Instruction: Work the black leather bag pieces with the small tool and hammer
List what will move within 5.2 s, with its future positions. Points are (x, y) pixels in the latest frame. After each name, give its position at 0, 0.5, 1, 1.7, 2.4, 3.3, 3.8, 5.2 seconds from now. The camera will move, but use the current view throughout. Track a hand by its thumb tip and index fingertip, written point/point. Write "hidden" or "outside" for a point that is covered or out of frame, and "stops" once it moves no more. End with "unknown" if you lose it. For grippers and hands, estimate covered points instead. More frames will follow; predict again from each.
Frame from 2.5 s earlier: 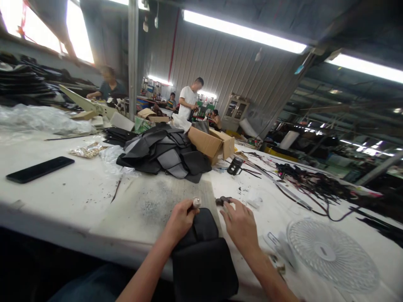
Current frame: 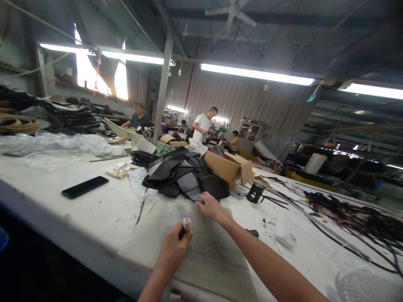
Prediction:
small punch tool with white wrapped top: (186, 226) (186, 225) (184, 225) (184, 226) (186, 227) (185, 226) (185, 227) (217, 222)
black leather bag piece: hidden hidden (206, 190) (230, 240) (245, 259) (287, 216) hidden (225, 294)
left hand: (191, 233)/(188, 238) (191, 231)/(189, 236) (189, 230)/(187, 237) (190, 232)/(186, 238) (191, 233)/(187, 239) (190, 233)/(187, 240) (191, 233)/(187, 239) (223, 229)/(221, 231)
right hand: (198, 202)/(198, 197) (189, 184)/(191, 181) (222, 182)/(220, 186) (247, 237)/(249, 224) (228, 241)/(219, 238) (317, 214)/(325, 215) unknown

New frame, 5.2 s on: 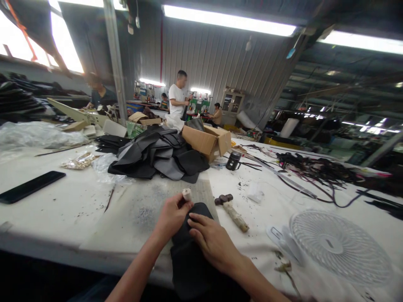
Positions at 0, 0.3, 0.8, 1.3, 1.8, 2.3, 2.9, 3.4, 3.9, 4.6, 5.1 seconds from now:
small punch tool with white wrapped top: (186, 196) (177, 195) (178, 196) (182, 194) (177, 195) (170, 196) (183, 199) (185, 199) (185, 198) (188, 203) (189, 204)
hammer with wrapped handle: (232, 212) (232, 212) (232, 212) (232, 212) (232, 212) (232, 212) (232, 212) (232, 212) (232, 212) (228, 203) (208, 197)
black leather bag piece: (194, 256) (204, 252) (206, 252) (206, 252) (209, 252) (207, 256) (201, 257) (201, 259) (201, 258) (204, 255) (204, 255)
left hand: (191, 201)/(190, 204) (186, 198)/(185, 199) (188, 199)/(186, 202) (192, 198)/(189, 197) (188, 198)/(186, 197) (182, 199)/(179, 198) (190, 204)/(190, 206) (193, 203)/(192, 206) (192, 203)/(191, 207) (191, 209)/(190, 213) (191, 209)/(188, 216)
right hand: (191, 231)/(186, 222) (194, 224)/(192, 198) (193, 229)/(182, 197) (192, 228)/(184, 206) (192, 228)/(181, 205) (192, 228)/(183, 218) (189, 238)/(188, 219) (189, 245)/(190, 220) (189, 245)/(190, 220) (229, 206)/(232, 206) (208, 206)/(205, 193)

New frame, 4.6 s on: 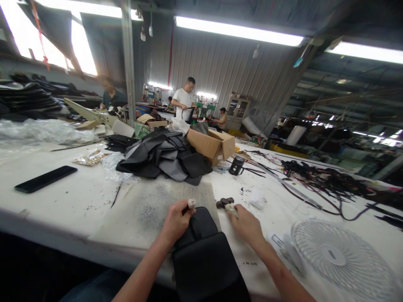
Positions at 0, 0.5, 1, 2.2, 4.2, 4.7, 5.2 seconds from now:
small punch tool with white wrapped top: (191, 205) (192, 206) (191, 205) (186, 201) (168, 203) stops
hammer with wrapped handle: (230, 207) (210, 199) (245, 173) (233, 218) stops
left hand: (194, 210)/(192, 215) (193, 211)/(190, 216) (193, 211)/(189, 217) (192, 207)/(192, 209) (173, 209)/(170, 214) (174, 208)/(172, 212) (174, 208)/(171, 211)
right hand: (231, 211)/(234, 211) (211, 207)/(209, 195) (225, 194)/(232, 170) (197, 245)/(193, 228) unknown

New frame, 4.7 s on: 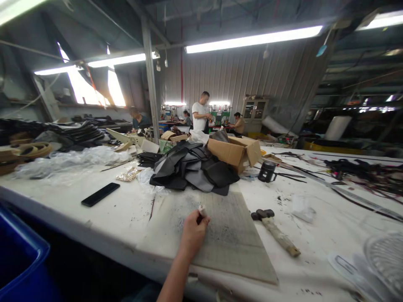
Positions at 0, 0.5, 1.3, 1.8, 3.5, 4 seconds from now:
black leather bag piece: (223, 174) (223, 174) (217, 172) (239, 221) (366, 278) (242, 264)

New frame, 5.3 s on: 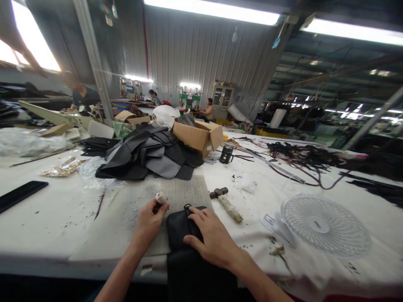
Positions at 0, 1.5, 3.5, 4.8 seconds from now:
small punch tool with white wrapped top: (160, 199) (186, 200) (191, 206) (183, 206)
black leather bag piece: (195, 252) (196, 254) (199, 259) (197, 227)
left hand: (169, 203)/(169, 200) (192, 205)/(193, 207) (192, 211)/(190, 219) (192, 210)/(191, 213)
right hand: (187, 238)/(187, 220) (190, 252)/(191, 224) unknown

